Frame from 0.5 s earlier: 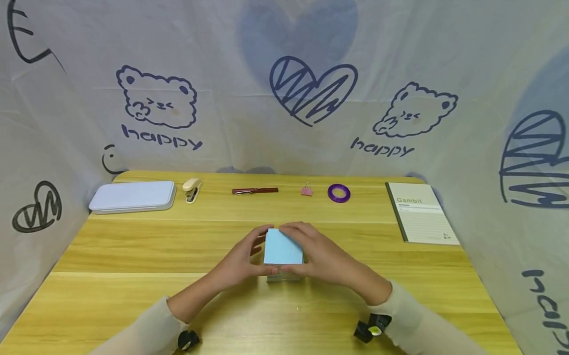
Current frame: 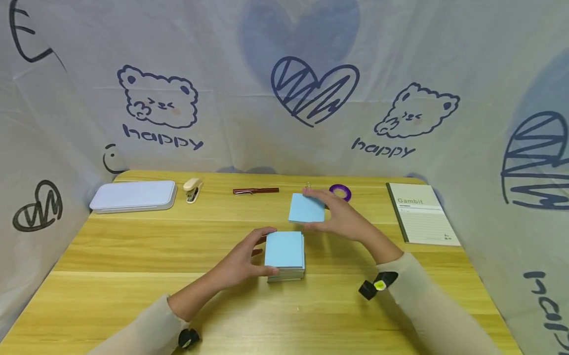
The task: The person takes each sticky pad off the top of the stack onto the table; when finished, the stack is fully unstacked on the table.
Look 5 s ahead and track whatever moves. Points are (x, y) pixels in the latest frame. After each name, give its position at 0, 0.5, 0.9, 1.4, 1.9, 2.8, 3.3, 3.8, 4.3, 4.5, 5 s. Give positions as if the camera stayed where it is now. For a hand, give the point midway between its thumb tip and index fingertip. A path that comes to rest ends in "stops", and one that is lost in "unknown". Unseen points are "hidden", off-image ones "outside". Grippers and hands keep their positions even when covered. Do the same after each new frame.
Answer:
blue sticky pad: (284, 248) (284, 248) (284, 248) (284, 248) (284, 248) (340, 218) stops
blue sticky pad: hidden hidden hidden hidden hidden (286, 252) (286, 252) (286, 252) (292, 249) (310, 237) (370, 216)
right hand: (300, 207) (300, 213) (298, 212) (285, 241) (285, 246) (335, 216) (319, 218) (285, 248) (290, 245) (307, 233) (363, 214)

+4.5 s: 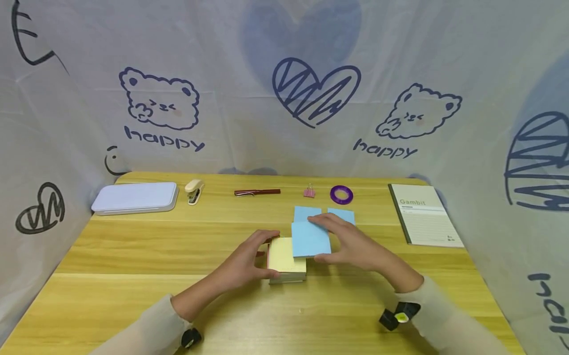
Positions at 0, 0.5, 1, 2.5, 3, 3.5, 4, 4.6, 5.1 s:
blue sticky pad: (311, 239) (372, 217) (373, 223) stops
yellow sticky pad: (284, 256) (284, 256) (284, 256) (303, 249) (331, 252) (329, 261) stops
yellow sticky pad: hidden hidden hidden (285, 258) (285, 258) (285, 258) (285, 258) (290, 257) (350, 254)
right hand: (309, 234) (365, 215) (365, 219) (298, 245) (325, 247) (318, 249) (286, 253) (289, 252) (343, 248)

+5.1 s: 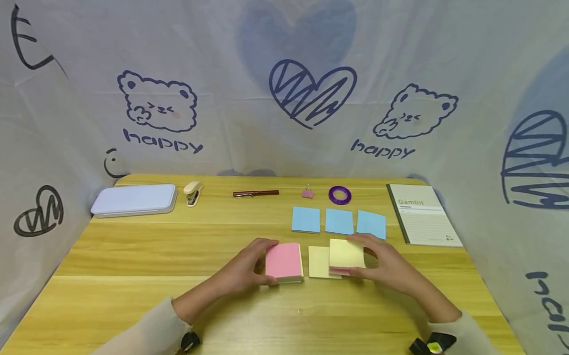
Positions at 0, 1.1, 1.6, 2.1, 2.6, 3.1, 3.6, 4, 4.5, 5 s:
yellow sticky pad: (347, 253) (368, 263) stops
pink sticky pad: (284, 260) (284, 260) (284, 260) (290, 259) (361, 259) (408, 271) stops
yellow sticky pad: hidden hidden hidden hidden (285, 261) (285, 261) (285, 261) (285, 261) (285, 261) (302, 264)
right hand: (341, 248) (308, 248) (281, 256) (289, 254) (353, 254) (395, 266) (359, 250) (293, 251) (282, 257) (298, 259)

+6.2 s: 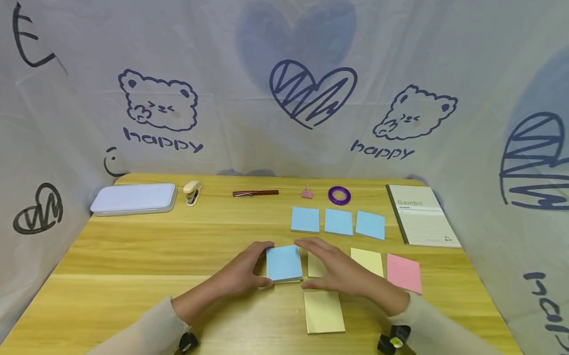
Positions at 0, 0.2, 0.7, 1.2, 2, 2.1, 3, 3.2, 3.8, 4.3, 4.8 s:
blue sticky pad: (284, 263) (284, 263) (284, 263) (307, 263) (371, 313) (371, 313) (365, 313) stops
yellow sticky pad: hidden hidden hidden (283, 264) (283, 264) (283, 264) (283, 264) (283, 264) (292, 262) (354, 276) (418, 314)
right hand: (295, 259) (284, 258) (282, 259) (304, 259) (360, 306) (361, 305) (288, 258) (284, 259) (291, 257) (349, 271) (407, 309)

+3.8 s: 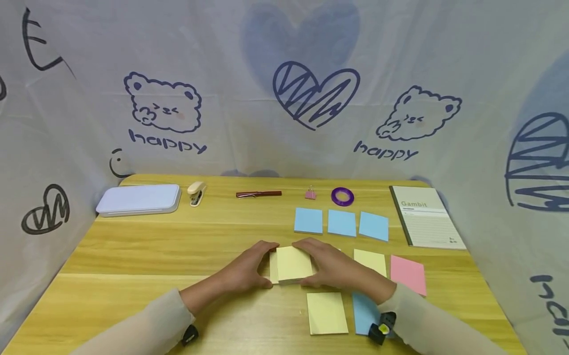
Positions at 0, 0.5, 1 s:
yellow sticky pad: (294, 263) (357, 278) (422, 316)
right hand: (294, 258) (352, 272) (411, 311)

